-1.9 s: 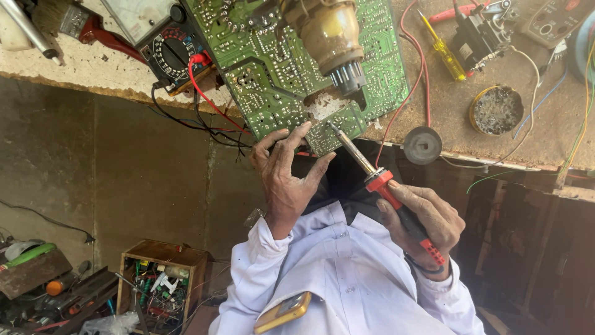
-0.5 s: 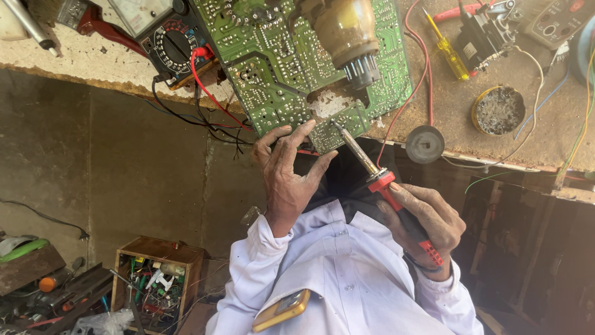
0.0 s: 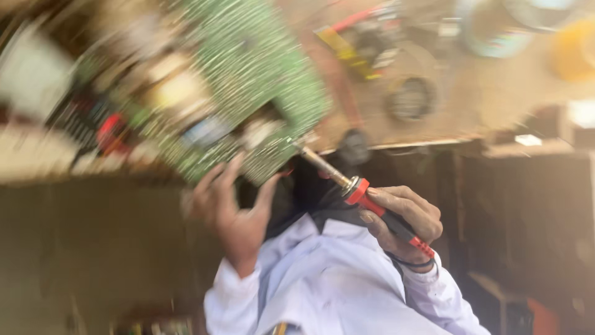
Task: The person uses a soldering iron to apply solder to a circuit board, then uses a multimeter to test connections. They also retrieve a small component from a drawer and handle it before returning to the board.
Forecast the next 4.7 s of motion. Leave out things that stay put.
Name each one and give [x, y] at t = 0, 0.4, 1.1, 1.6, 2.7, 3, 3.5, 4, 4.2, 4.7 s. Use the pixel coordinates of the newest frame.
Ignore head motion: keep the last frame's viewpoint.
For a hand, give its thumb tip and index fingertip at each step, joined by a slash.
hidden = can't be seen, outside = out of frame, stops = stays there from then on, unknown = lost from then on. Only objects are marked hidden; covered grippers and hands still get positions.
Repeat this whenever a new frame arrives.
red and black soldering iron: [359, 193] [528, 164] [513, 143] [493, 134] [382, 165] [353, 162] [352, 162] stops
small green circuit board: [268, 158] [264, 156] [277, 152] [278, 151] [282, 144] [277, 144] [277, 142] stops
left hand: [275, 179]/[242, 159] [275, 175]/[246, 144] [288, 170]/[267, 137] [290, 169]/[267, 138] [290, 164]/[259, 132] [285, 164]/[252, 132] [285, 162]/[253, 129] [288, 160]/[253, 126] [287, 160]/[253, 124] [287, 157]/[252, 121]
right hand: [365, 207]/[377, 190] [530, 170]/[537, 162] [512, 152]/[526, 139] [498, 145]/[510, 128] [391, 180]/[403, 159] [360, 180]/[366, 156] [359, 182]/[365, 157] [357, 181]/[358, 166] stops

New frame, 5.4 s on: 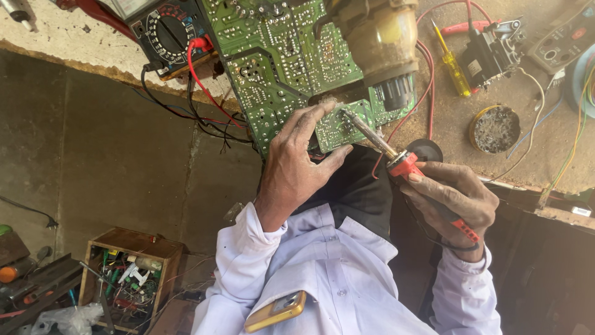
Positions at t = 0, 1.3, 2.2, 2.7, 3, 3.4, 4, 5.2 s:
red and black soldering iron: [406, 167] [419, 176] [450, 182] [388, 204] [362, 189] [372, 190] [383, 199] [364, 218]
blue wire spool: [585, 82] [585, 82] [585, 82] [585, 82] [585, 82] outside outside hidden
left hand: [347, 148]/[330, 99] [351, 152]/[336, 104] [340, 165]/[322, 132] [374, 219]/[388, 199] [376, 206]/[378, 197] [383, 206]/[385, 201] [396, 214]/[398, 210] [377, 238]/[378, 229]
right hand: [402, 189]/[416, 176] [418, 194]/[438, 183] [449, 204]/[466, 188] [401, 230]/[424, 221] outside unknown

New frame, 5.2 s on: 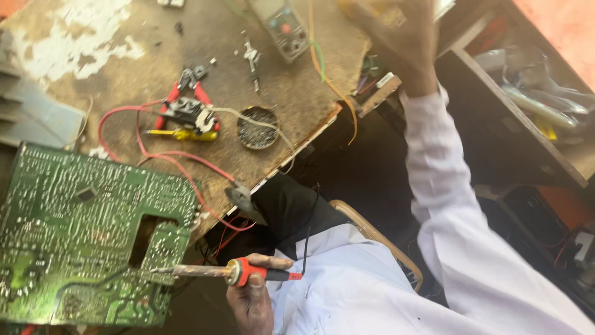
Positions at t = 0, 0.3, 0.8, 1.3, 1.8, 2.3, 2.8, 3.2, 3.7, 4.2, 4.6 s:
red and black soldering iron: [239, 273] [259, 258] [258, 269] [275, 260] [264, 244] [238, 219] [210, 192] [203, 201] [231, 197] [270, 172] [270, 173]
wooden drawer: [374, 82] [399, 74] [410, 104] [413, 110] hidden hidden hidden hidden [401, 97] stops
small white solder wire spool: hidden hidden hidden hidden hidden hidden hidden [28, 291] [28, 291] [66, 325] outside
left hand: [258, 275]/[266, 259] [276, 265]/[283, 248] [277, 274]/[281, 255] [292, 265]/[298, 241] [290, 272]/[251, 247] [78, 317]/outside outside outside outside [54, 283]/[23, 285] outside

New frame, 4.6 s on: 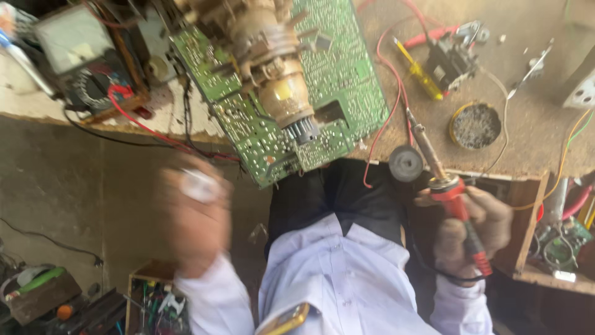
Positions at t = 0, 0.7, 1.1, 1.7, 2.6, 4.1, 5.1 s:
red and black soldering iron: [448, 192] [379, 206] [399, 195] [471, 183] [390, 177] stops
small white solder wire spool: [198, 185] [352, 221] [352, 229] [247, 210] [275, 185] [280, 179] [283, 179]
left hand: [180, 172]/[192, 167] [340, 200]/[343, 195] [354, 217]/[352, 220] [267, 186]/[266, 176] [296, 164]/[289, 151] [299, 161]/[292, 147] [302, 159]/[296, 146]
right hand: [442, 217]/[460, 194] [357, 244]/[380, 223] [369, 232]/[398, 212] [437, 212]/[467, 191] [390, 195]/[404, 175] [387, 193]/[399, 171] [385, 192]/[398, 171]

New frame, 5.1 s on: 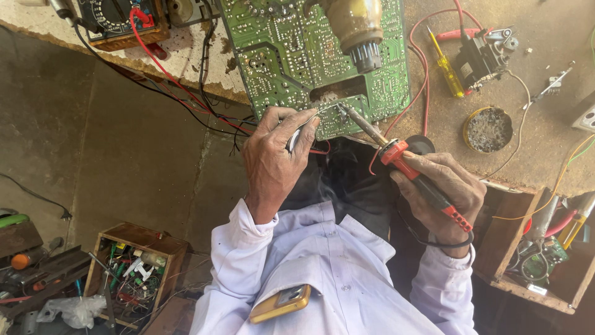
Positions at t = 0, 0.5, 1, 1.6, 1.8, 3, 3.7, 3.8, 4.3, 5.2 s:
red and black soldering iron: [397, 154] [401, 156] [442, 169] [427, 171] [417, 165] [411, 172] [409, 180] [407, 179] [403, 185] [384, 181]
small white solder wire spool: [294, 140] [294, 142] [279, 152] [280, 161] [281, 165] [300, 158] stops
left hand: [317, 124]/[313, 110] [317, 126]/[312, 111] [301, 134]/[301, 123] [317, 150]/[312, 155] [310, 145]/[300, 110] [332, 145]/[311, 93] [332, 147]/[312, 95] [332, 147]/[312, 95] [333, 148]/[310, 97] [329, 150]/[312, 103]
right hand: [391, 173]/[409, 153] [394, 176]/[414, 156] [433, 184]/[459, 172] [419, 188]/[443, 174] [412, 182]/[435, 167] [406, 189]/[425, 173] [404, 198]/[424, 181] [401, 198]/[422, 182] [394, 202]/[415, 188] [379, 200]/[399, 183]

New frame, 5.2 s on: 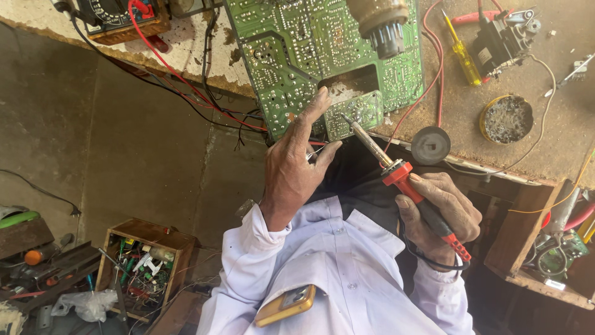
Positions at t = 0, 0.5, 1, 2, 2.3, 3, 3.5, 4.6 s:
red and black soldering iron: [399, 175] [408, 182] [406, 187] [396, 178] [394, 177] stops
small white solder wire spool: [311, 156] [288, 169] [285, 170] [298, 146] stops
left hand: [340, 144]/[322, 94] [324, 154]/[304, 116] [315, 150]/[303, 147] [326, 126]/[314, 125] [326, 126]/[316, 124] [328, 127]/[317, 124] [327, 128]/[317, 125] [330, 130]/[322, 125]
right hand: [394, 195]/[415, 177] [405, 199]/[424, 184] [404, 203]/[423, 189] [390, 196]/[411, 178] [389, 196]/[411, 178] [391, 194]/[409, 177] [392, 195]/[411, 180] [387, 198]/[407, 183]

